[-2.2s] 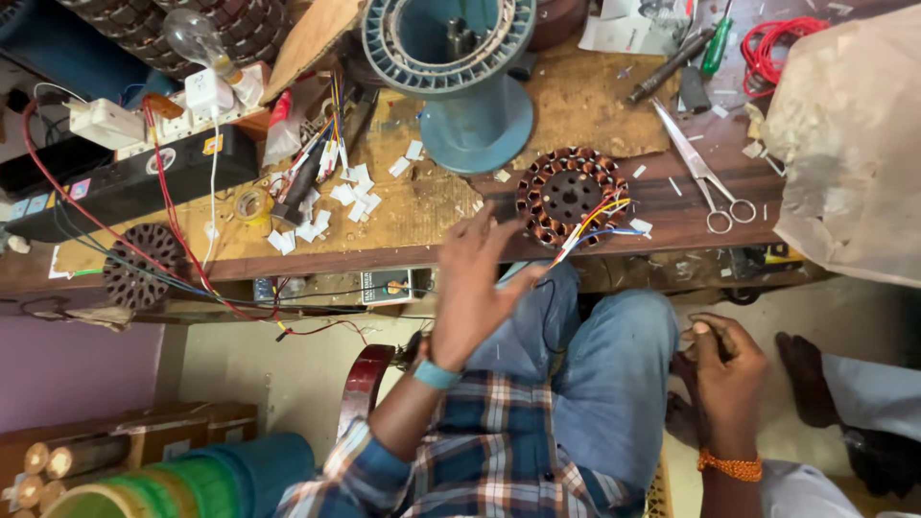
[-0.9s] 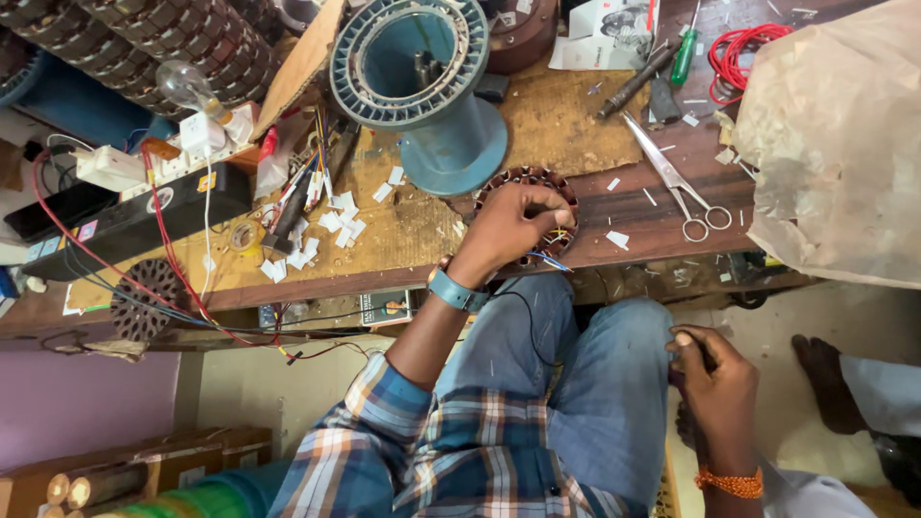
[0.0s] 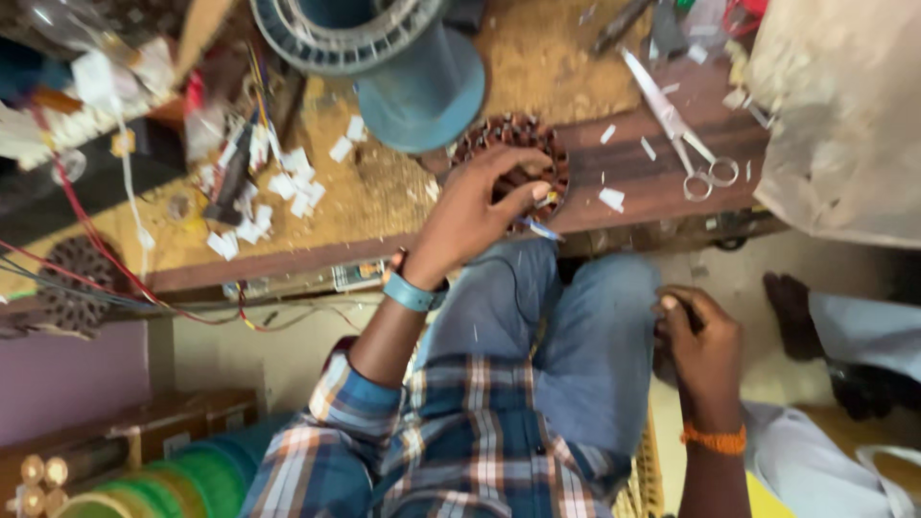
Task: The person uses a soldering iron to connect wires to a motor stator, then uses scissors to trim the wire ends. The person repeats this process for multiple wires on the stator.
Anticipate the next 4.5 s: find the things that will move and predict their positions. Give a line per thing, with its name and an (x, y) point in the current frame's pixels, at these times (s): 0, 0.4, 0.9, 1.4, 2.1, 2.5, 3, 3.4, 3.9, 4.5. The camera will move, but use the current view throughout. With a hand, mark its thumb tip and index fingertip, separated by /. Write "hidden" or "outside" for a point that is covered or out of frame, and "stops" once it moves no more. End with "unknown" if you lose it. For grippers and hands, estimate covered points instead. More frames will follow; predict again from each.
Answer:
yellow-taped soldering tool with red cord: hidden hidden hidden hidden (704, 250) (653, 192) (628, 192) (663, 190) (619, 183) (611, 191)
left hand: (542, 193)/(543, 168) (532, 196)/(534, 185) (540, 179)/(540, 172) (535, 177)/(535, 166) (544, 187)/(542, 176) (558, 188)/(548, 176) stops
right hand: (667, 303)/(660, 297) (598, 196)/(600, 197) (583, 183)/(586, 188) (669, 190)/(660, 185) (692, 250)/(694, 239) (647, 201)/(643, 193) (626, 201)/(622, 197) (677, 198)/(650, 200) (625, 189)/(618, 186) (618, 196)/(612, 195)

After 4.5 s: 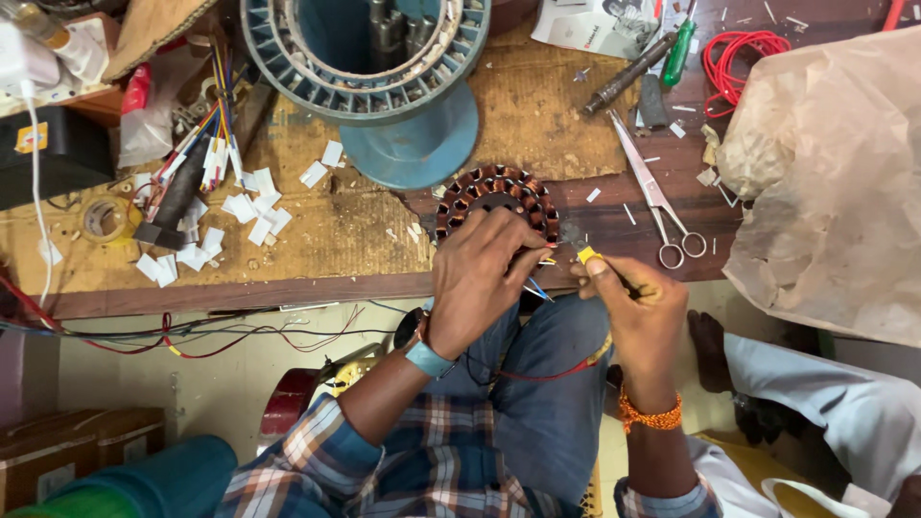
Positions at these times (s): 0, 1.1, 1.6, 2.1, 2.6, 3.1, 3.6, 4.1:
yellow-taped soldering tool with red cord: (587, 256) (590, 255) (589, 254) (586, 254) (587, 253) (587, 253) (589, 252) (607, 200)
left hand: (544, 250)/(534, 242) (545, 249)/(530, 244) (546, 249)/(531, 244) (546, 249)/(531, 243) (545, 249)/(528, 244) (547, 250)/(530, 245) (550, 250)/(533, 245) (536, 274)/(527, 254)
right hand: (594, 262)/(587, 258) (599, 264)/(590, 260) (596, 265)/(589, 259) (596, 264)/(588, 258) (597, 263)/(587, 257) (596, 262)/(588, 258) (598, 263)/(590, 259) (613, 210)/(611, 205)

